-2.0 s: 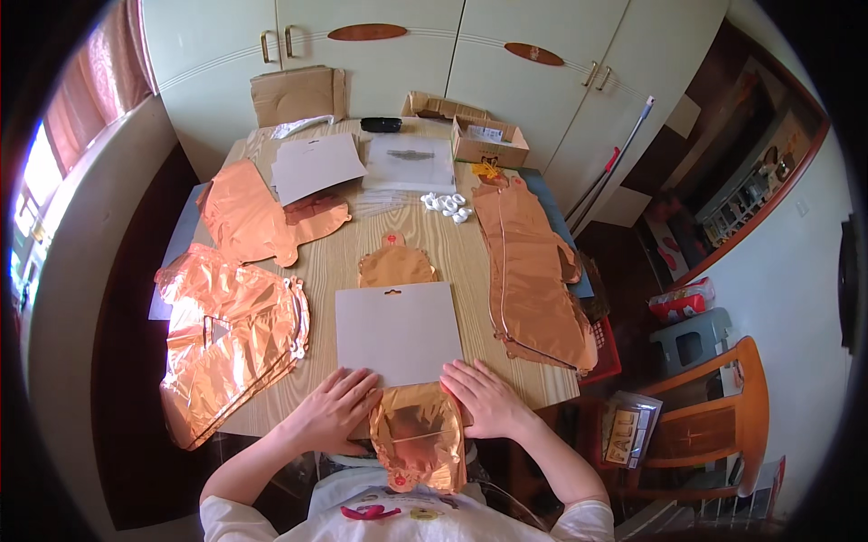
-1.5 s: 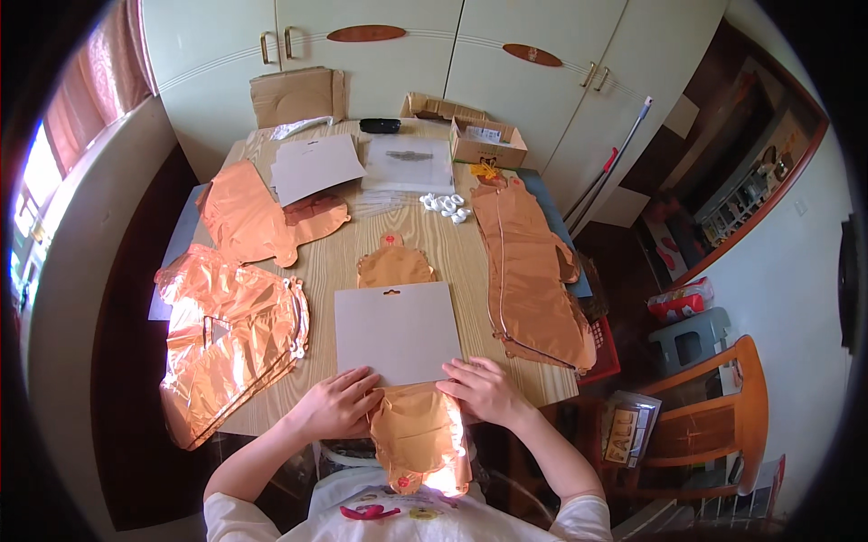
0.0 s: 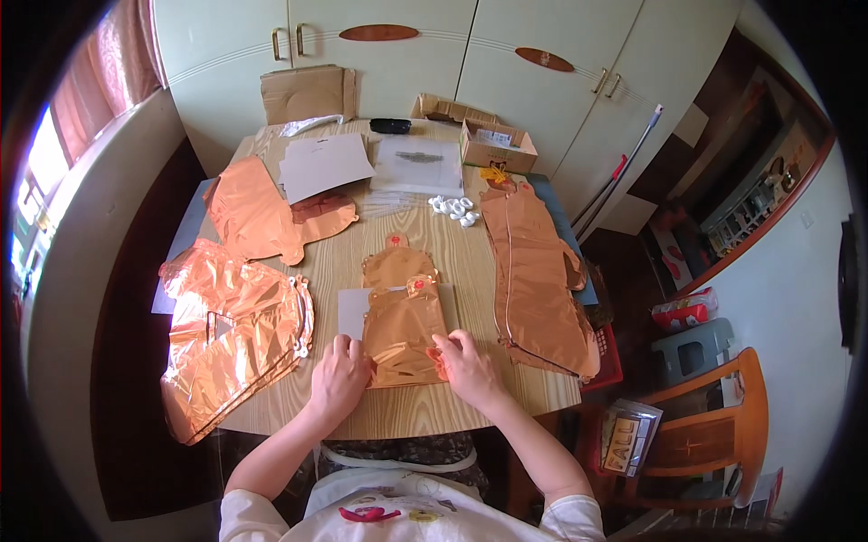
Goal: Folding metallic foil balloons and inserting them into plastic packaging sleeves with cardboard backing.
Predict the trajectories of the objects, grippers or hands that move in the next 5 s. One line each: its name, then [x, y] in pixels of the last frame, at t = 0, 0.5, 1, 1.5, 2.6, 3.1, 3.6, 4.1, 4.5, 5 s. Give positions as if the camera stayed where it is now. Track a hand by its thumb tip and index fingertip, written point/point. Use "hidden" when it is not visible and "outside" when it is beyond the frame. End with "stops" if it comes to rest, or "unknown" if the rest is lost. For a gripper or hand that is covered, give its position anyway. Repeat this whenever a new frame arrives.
copper foil balloon: [403, 325] [402, 320] [404, 315] [407, 312] [394, 352] [403, 359] [403, 358] [401, 355] [395, 358] [395, 366]
FALL cardboard backing card with grey back: [396, 336] [396, 336] [396, 336] [396, 336] [396, 336] [400, 383] [404, 375] [459, 251] [438, 294] [436, 292]
left hand: [370, 364]/[361, 355] [435, 427]/[434, 366] [423, 425]/[433, 371] [425, 425]/[434, 371] [423, 472]/[433, 417] stops
right hand: [443, 360]/[440, 336] [447, 356]/[440, 332] [434, 330]/[449, 297] [437, 285]/[436, 268] [416, 359]/[432, 318] [440, 316]/[452, 301] [456, 318]/[454, 315] [527, 296]/[521, 292] [424, 352]/[425, 343] [365, 331]/[373, 328]

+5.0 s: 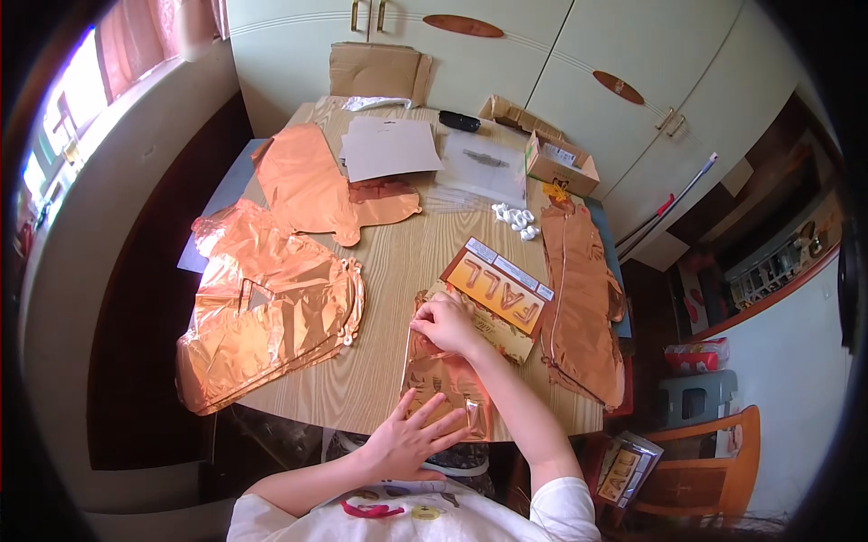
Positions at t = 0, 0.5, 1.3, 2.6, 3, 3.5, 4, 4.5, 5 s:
copper foil balloon: [441, 369] [440, 372] [440, 371] [449, 407] [448, 340] [445, 337] [449, 326] stops
FALL cardboard backing card with grey back: [488, 301] [488, 301] [488, 301] [496, 316] [420, 426] [432, 421] [447, 398] [450, 402] [448, 407]
right hand: [409, 326]/[417, 324] [405, 325]/[415, 324] [399, 332]/[423, 280] [535, 266]/[531, 262] [439, 378]/[441, 365] [480, 356]/[483, 333] [487, 349]/[484, 332] [464, 313]/[480, 280] [467, 318]/[471, 303]

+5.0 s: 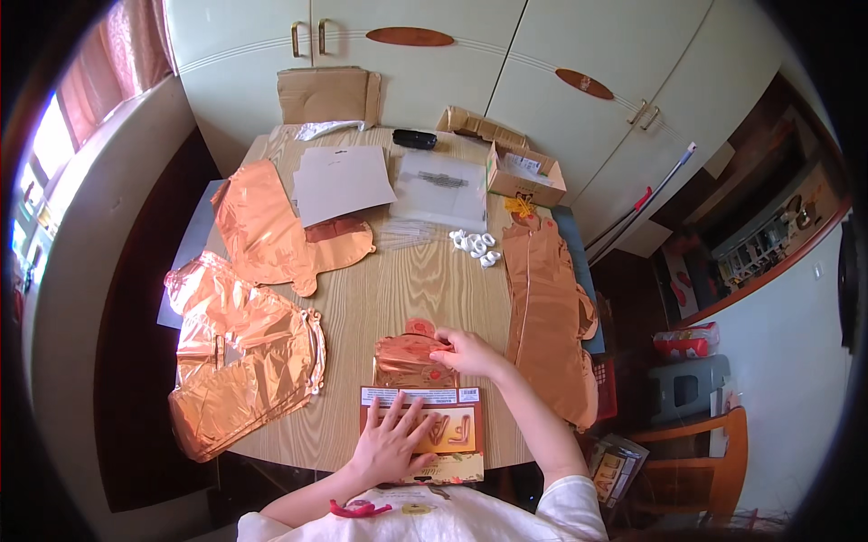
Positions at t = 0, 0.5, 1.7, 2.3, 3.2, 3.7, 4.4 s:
copper foil balloon: [414, 366] [409, 380] [423, 415] [423, 414] [413, 416] [418, 416] [412, 420]
left hand: [435, 456]/[435, 414] [434, 454]/[432, 415] [417, 415]/[415, 379] [413, 428]/[418, 391] [407, 440]/[388, 394] [407, 403]/[419, 369] [420, 411]/[444, 387]
right hand: [430, 353]/[435, 336] [440, 386]/[441, 375] [435, 428]/[433, 420] [433, 435]/[431, 426] [425, 429]/[439, 384] [425, 435]/[445, 382] [418, 453]/[427, 416]

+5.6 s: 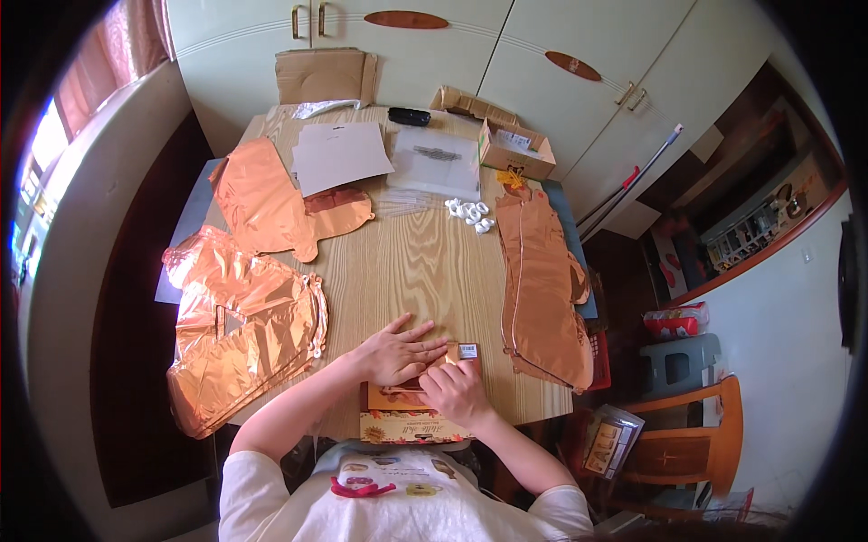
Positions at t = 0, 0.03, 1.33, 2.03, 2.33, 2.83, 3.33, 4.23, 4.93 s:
copper foil balloon: [411, 377] [411, 377] [418, 377] [418, 378] [417, 373] [426, 375] [415, 377] [424, 378] [417, 393]
FALL cardboard backing card with grey back: [418, 398] [418, 398] [416, 402] [416, 405] [416, 404] [418, 401] [416, 403] [416, 399] [514, 423]
left hand: [422, 366]/[444, 348] [422, 366]/[443, 347] [426, 393]/[447, 372] [422, 417]/[439, 395] [415, 426]/[433, 397] [433, 387]/[427, 345] [390, 389]/[377, 349] [427, 379]/[441, 349] [427, 390]/[443, 359]
right hand: [424, 385]/[429, 383] [424, 386]/[428, 383] [424, 432]/[430, 393] [437, 386]/[443, 351] [435, 397]/[443, 354] [433, 398]/[443, 353] [432, 398]/[443, 352] [429, 434]/[433, 404] [570, 433]/[571, 433]

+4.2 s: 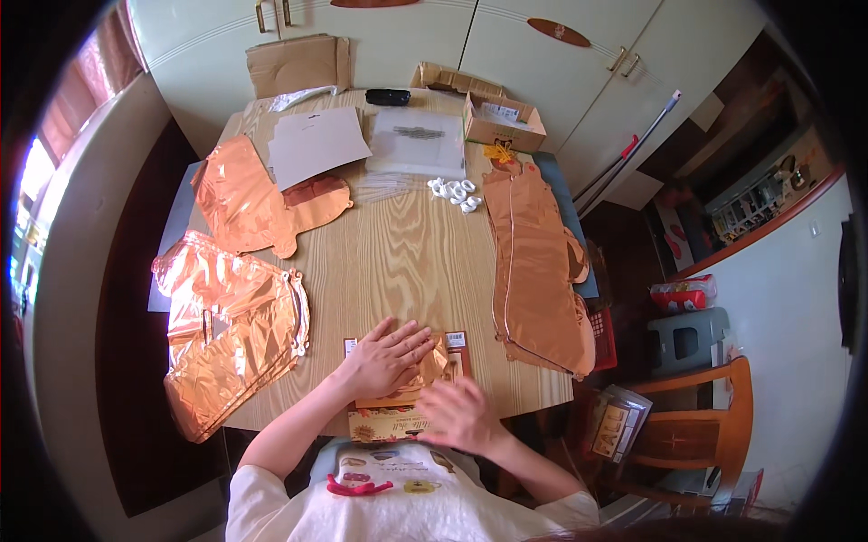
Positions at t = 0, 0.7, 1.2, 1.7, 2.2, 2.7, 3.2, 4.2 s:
copper foil balloon: [414, 370] [407, 386] [394, 399] [376, 401] [381, 364] [406, 360] stops
FALL cardboard backing card with grey back: [407, 392] [507, 438] [533, 346] [463, 337] [403, 366] [406, 358] stops
left hand: [416, 371]/[430, 338] [417, 382]/[432, 349] [394, 433]/[405, 394] [362, 433]/[376, 407] [350, 363]/[370, 361] [377, 360]/[394, 360] [373, 364]/[369, 325] [387, 405]/[388, 330]
right hand: [421, 427]/[423, 397] [566, 428]/[567, 428] [576, 357]/[578, 346] [509, 332]/[508, 318] [448, 358]/[449, 339] [425, 359]/[430, 314] [424, 360]/[433, 313] unknown

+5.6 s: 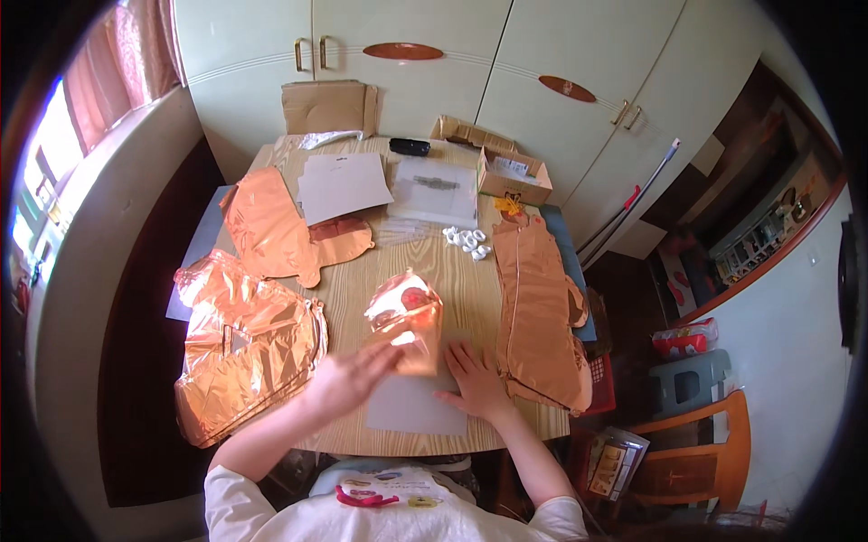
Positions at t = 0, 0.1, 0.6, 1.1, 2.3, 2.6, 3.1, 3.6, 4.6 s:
copper foil balloon: [407, 322] [411, 341] [410, 360] stops
left hand: [378, 371]/[395, 350] [393, 396]/[412, 376] [394, 419]/[388, 382] [377, 422]/[365, 379] [368, 386]/[369, 367] [365, 399]/[372, 386] [381, 418]/[390, 394] [378, 422]/[389, 385] [371, 398]/[386, 349]
right hand: [441, 391]/[451, 349] [448, 376]/[453, 343] [443, 346]/[444, 324] [434, 409]/[435, 382] [435, 410]/[440, 382] stops

